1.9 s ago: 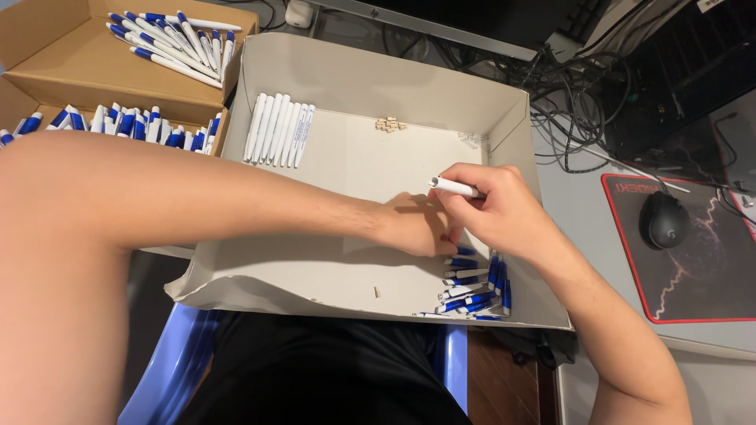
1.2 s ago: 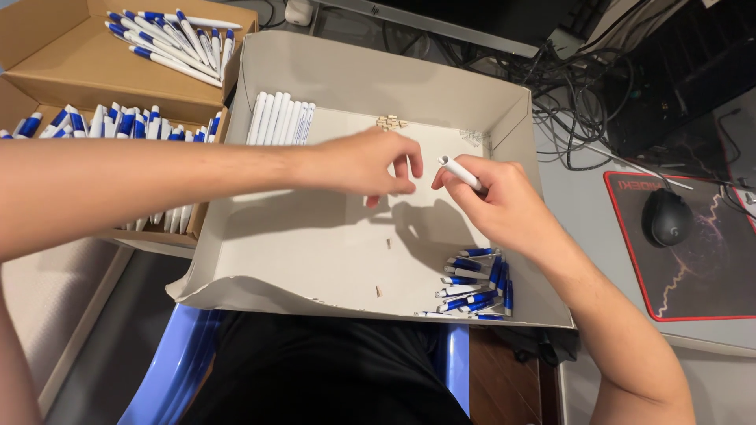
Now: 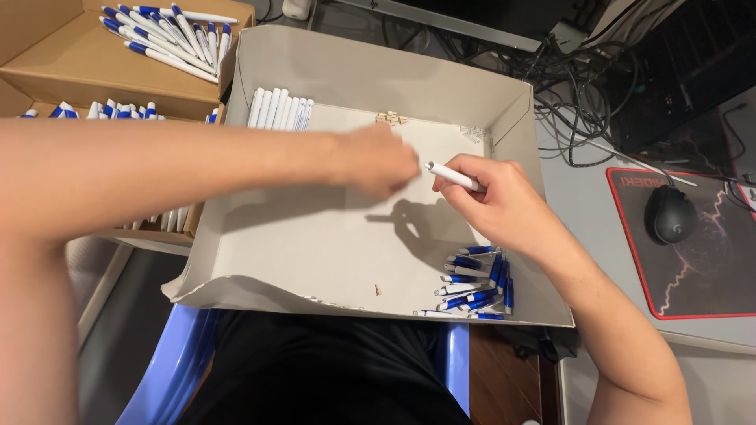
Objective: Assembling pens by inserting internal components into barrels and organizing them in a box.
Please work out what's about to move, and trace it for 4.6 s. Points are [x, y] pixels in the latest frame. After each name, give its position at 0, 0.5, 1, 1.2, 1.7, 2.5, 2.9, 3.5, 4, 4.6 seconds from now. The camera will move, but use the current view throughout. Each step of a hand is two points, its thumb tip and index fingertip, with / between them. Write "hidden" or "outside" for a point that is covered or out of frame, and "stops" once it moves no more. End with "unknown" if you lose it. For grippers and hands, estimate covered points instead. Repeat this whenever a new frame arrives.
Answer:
white pen barrel: [456, 177] [451, 169] [453, 161] [452, 159] [443, 180] [441, 183] [440, 185] [473, 187] [467, 197] [480, 183]
thin white ink refill: hidden hidden hidden hidden [403, 172] [424, 149] [421, 125] [430, 145] [430, 137] [311, 181]
small metal spring: hidden hidden hidden hidden hidden hidden [428, 159] [436, 181] hidden hidden
left hand: [392, 183]/[389, 185] [381, 121]/[386, 135] [390, 130]/[385, 133] [380, 128]/[382, 126] [388, 183]/[405, 185] [409, 122]/[405, 128] [410, 87]/[400, 87] [424, 105]/[412, 107] [424, 78]/[416, 81] [319, 190]/[318, 189]
right hand: [449, 184]/[439, 193] [440, 182]/[436, 185] [454, 170]/[443, 168] [455, 170]/[442, 168] [443, 179]/[427, 168] [439, 200]/[448, 192] [437, 202]/[449, 195] [458, 193]/[443, 188] [462, 209]/[449, 201] [468, 187]/[456, 187]

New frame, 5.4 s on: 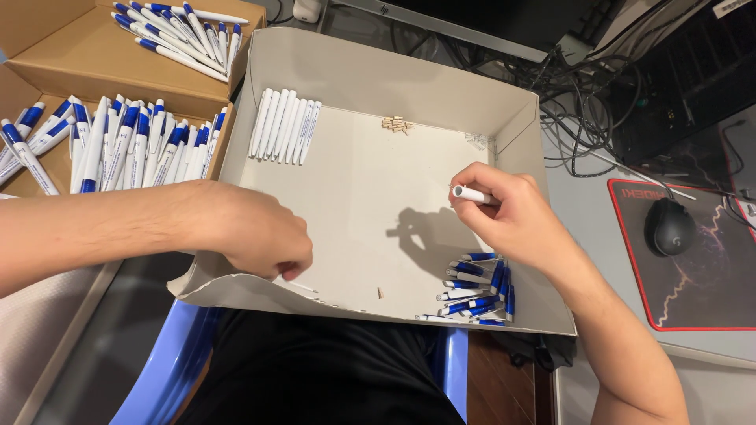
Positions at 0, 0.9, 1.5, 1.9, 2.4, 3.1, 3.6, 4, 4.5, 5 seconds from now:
white pen barrel: [475, 195] [467, 142] [461, 149] [466, 116] [416, 122] [390, 141] [307, 124] [301, 125] [294, 127] [285, 130]
left hand: [266, 267]/[278, 271] [312, 230]/[309, 220] [311, 232]/[306, 220] [319, 222]/[318, 212] [388, 157]/[394, 112] [376, 175]/[389, 160] [296, 128]/[308, 113] [274, 114]/[283, 128] [272, 113]/[279, 129] [304, 76]/[294, 70]
right hand: [464, 201]/[452, 199] [476, 153]/[471, 145] [470, 158]/[469, 148] [464, 130]/[469, 118] [413, 136]/[408, 161] [380, 155]/[391, 189] [419, 176]/[414, 190] [413, 183]/[406, 197] stops

